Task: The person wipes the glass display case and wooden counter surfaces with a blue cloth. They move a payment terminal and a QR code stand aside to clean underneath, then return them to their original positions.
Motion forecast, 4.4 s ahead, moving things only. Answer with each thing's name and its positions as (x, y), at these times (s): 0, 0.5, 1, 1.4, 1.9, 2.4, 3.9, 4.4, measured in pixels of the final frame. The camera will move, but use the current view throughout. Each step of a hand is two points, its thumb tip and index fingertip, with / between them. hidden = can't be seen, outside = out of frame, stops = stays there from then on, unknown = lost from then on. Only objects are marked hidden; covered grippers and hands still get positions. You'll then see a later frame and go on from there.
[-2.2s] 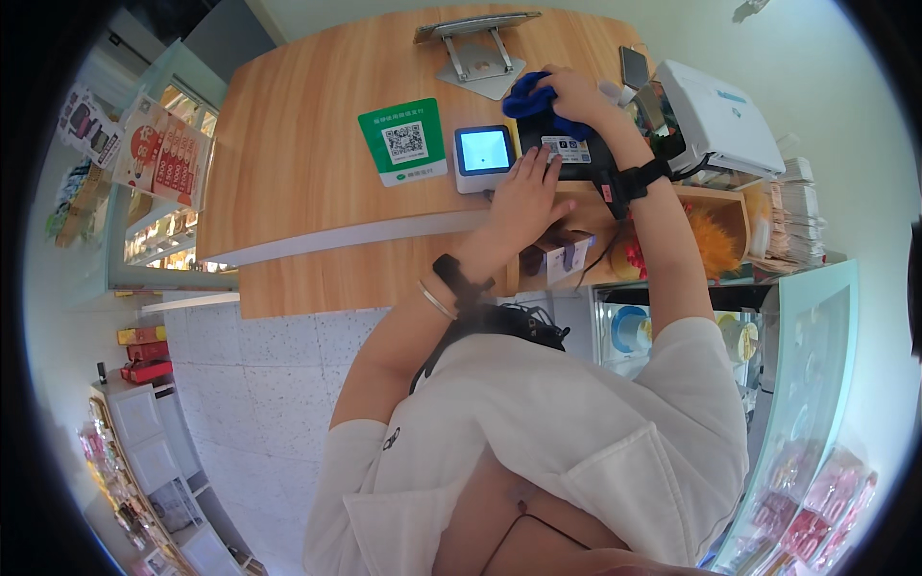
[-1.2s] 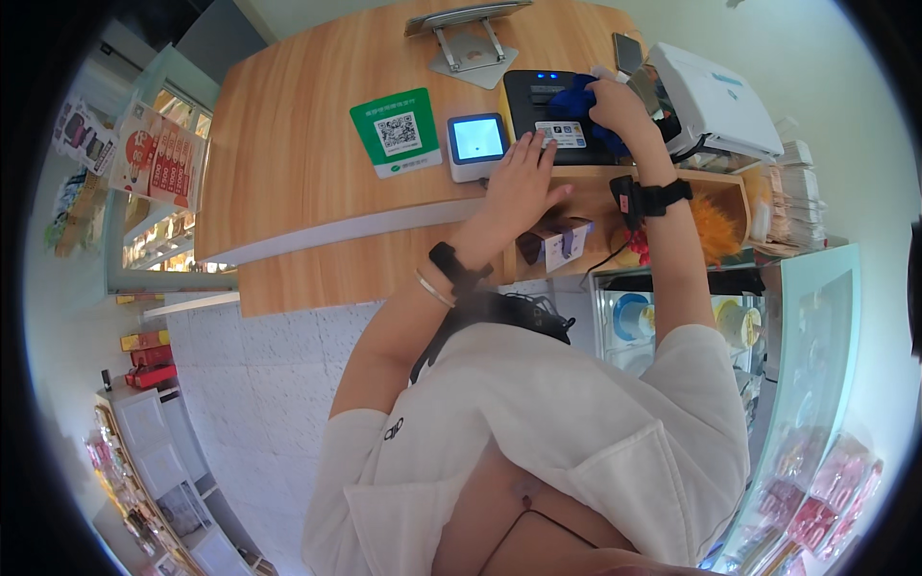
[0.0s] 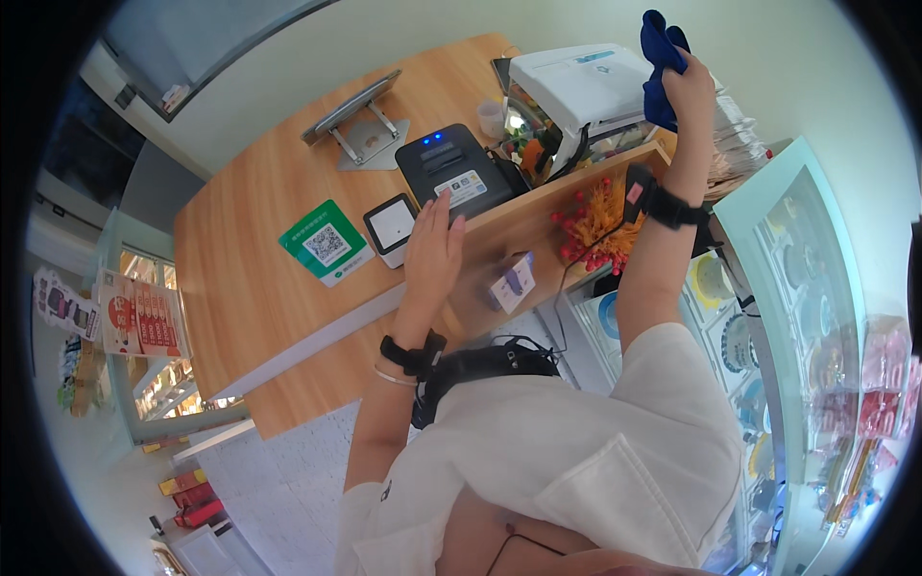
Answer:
blue cloth: (660, 65) (567, 94) (585, 43) (539, 98) (429, 365) (289, 314) (443, 359) (535, 350)
left hand: (459, 220)/(444, 191) (458, 224)/(440, 194) (469, 223)/(446, 194) (475, 224)/(458, 197) (342, 319)/(349, 300) (245, 428)/(245, 416) (317, 382)/(325, 375) (389, 315)/(407, 305)
right hand: (665, 67)/(665, 44) (578, 88)/(559, 67) (580, 44)/(576, 27) (554, 112)/(538, 90) (454, 380)/(427, 358) (303, 332)/(284, 318) (457, 380)/(447, 366) (542, 374)/(538, 348)

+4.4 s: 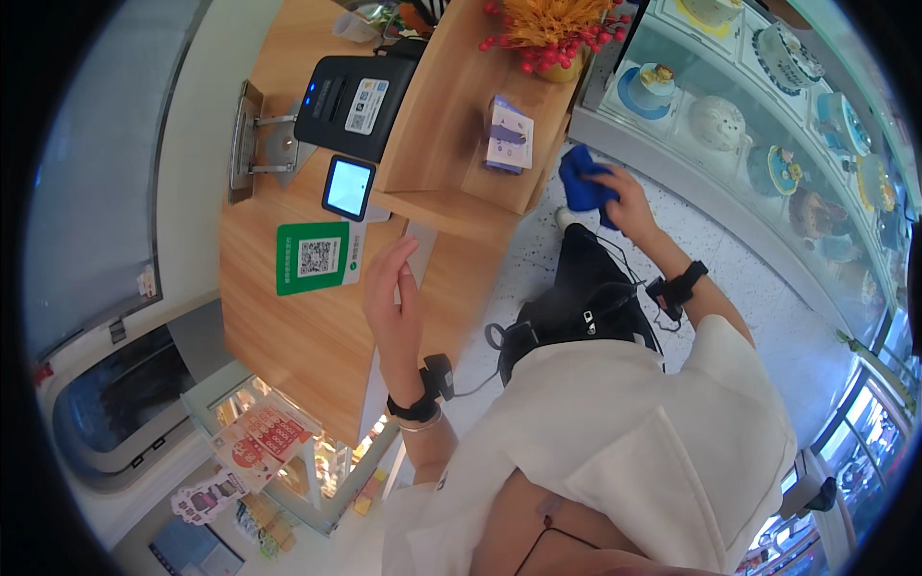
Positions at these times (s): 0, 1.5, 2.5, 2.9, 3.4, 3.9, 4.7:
blue cloth: (585, 183) (514, 125) (582, 200) (551, 137) (577, 195) (380, 186) (554, 229)
left hand: (406, 268)/(413, 245) (437, 210)/(452, 183) (433, 212)/(448, 186) (438, 206)/(448, 181) (446, 202)/(454, 179) (400, 225)/(398, 225) (512, 274)/(515, 237)
right hand: (609, 202)/(585, 179) (538, 137)/(520, 125) (604, 214)/(585, 204) (583, 160)/(564, 144) (588, 192)/(568, 180) (424, 187)/(383, 180) (575, 245)/(543, 217)

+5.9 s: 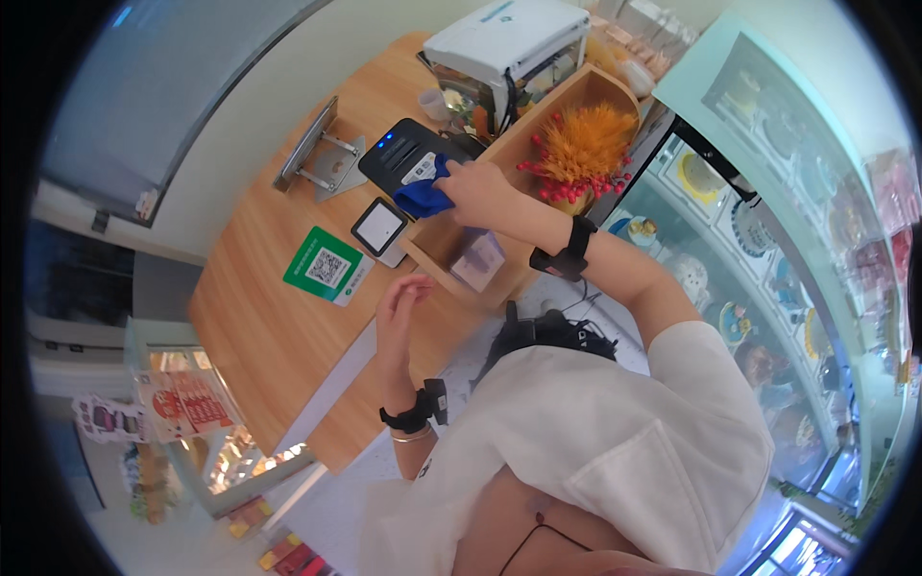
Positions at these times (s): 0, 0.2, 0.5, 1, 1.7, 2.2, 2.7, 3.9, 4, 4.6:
blue cloth: (426, 194) (433, 178) (428, 177) (418, 203) (534, 105) (509, 113) (514, 111) (514, 199) (504, 209) (539, 223)
left hand: (412, 285)/(424, 277) (395, 271)/(405, 265) (380, 242)/(377, 223) (401, 234)/(383, 211) (410, 236)/(408, 213) (410, 239)/(413, 220) (413, 238)/(419, 219) (431, 223)/(432, 209) (437, 219)/(436, 206) (522, 271)/(511, 258)
right hand: (452, 208)/(443, 192) (464, 197)/(460, 180) (456, 195)/(454, 185) (445, 221)/(436, 205) (547, 91)/(535, 93) (520, 102)/(514, 102) (521, 101)/(514, 98) (515, 200)/(489, 209) (512, 205)/(486, 217) (545, 228)/(547, 228)

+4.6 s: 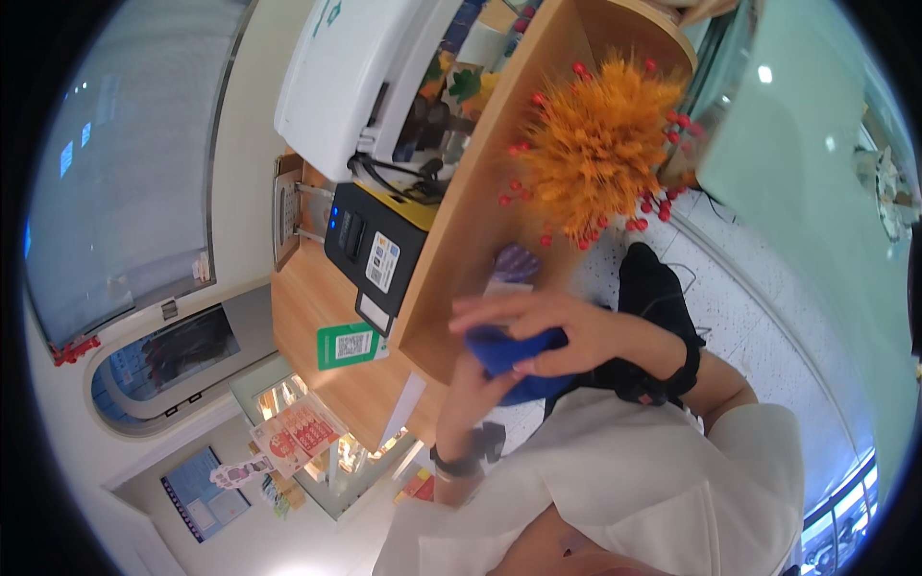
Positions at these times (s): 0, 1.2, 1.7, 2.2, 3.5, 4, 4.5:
blue cloth: (516, 356) (565, 317) (486, 298) (483, 211) (543, 243) (484, 265) (499, 301)
left hand: (525, 365)/(517, 339) (480, 376)/(475, 365) (476, 360)/(464, 347) (474, 348)/(474, 335) (473, 346)/(473, 334) (445, 370)/(446, 358) (391, 383)/(392, 371)
right hand: (521, 369)/(531, 354) (556, 306)/(534, 304) (494, 315)/(467, 285) (487, 102)/(498, 81) (478, 262)/(469, 236) (403, 305)/(397, 293) (425, 364)/(414, 364)

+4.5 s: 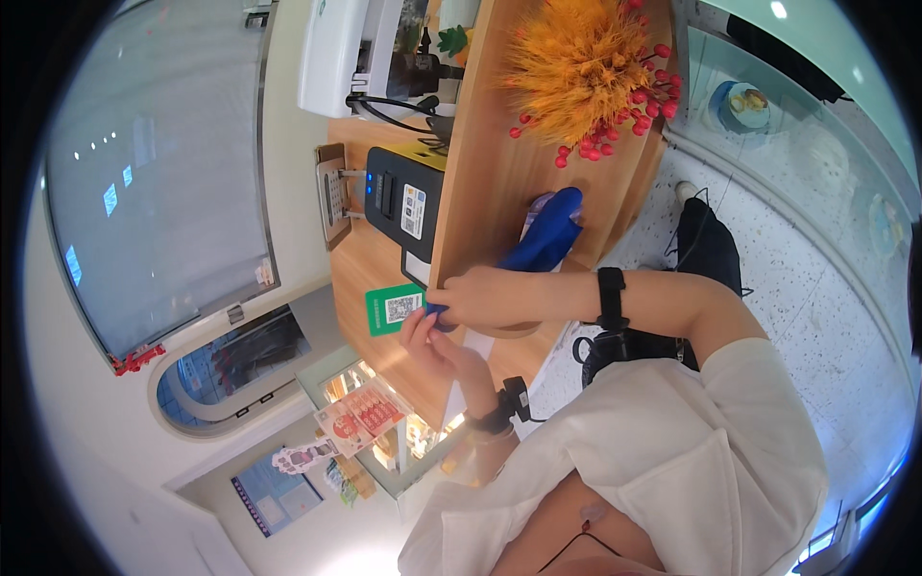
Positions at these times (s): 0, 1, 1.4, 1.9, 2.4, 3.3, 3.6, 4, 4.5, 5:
blue cloth: (536, 245) (618, 171) (620, 189) (623, 195) (653, 269) (602, 301) (652, 252) hidden (803, 17) hidden
left hand: (430, 330)/(431, 318) (489, 309)/(500, 299) (491, 308)/(501, 299) (489, 307)/(500, 298) (502, 300)/(507, 286) (557, 300)/(522, 278) (624, 229)/(540, 151) outside outside outside
right hand: (467, 314)/(457, 316) (595, 190)/(574, 177) (619, 207)/(597, 195) (618, 222)/(600, 214) (671, 273)/(642, 258) (690, 297)/(642, 268) (767, 260)/(742, 215) unknown

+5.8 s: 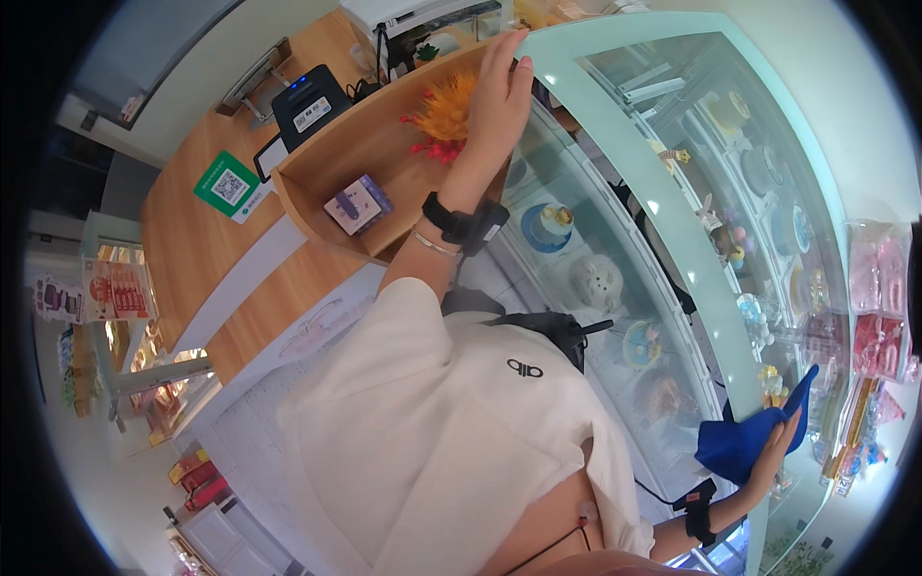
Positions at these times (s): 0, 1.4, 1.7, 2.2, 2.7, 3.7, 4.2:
blue cloth: (749, 436) (716, 314) (606, 130) (637, 91) (689, 67) (757, 470) hidden
left hand: (526, 63)/(527, 36) (530, 70)/(534, 42) (528, 75)/(536, 42) (515, 76)/(523, 47) (515, 84)/(504, 53) (513, 63)/(515, 31) (507, 62)/(498, 30)
right hand: (782, 422)/(796, 406) (738, 289)/(734, 254) (590, 144)/(566, 108) (628, 32)/(619, 16) (692, 26)/(691, 15) (795, 435)/(803, 425) unknown

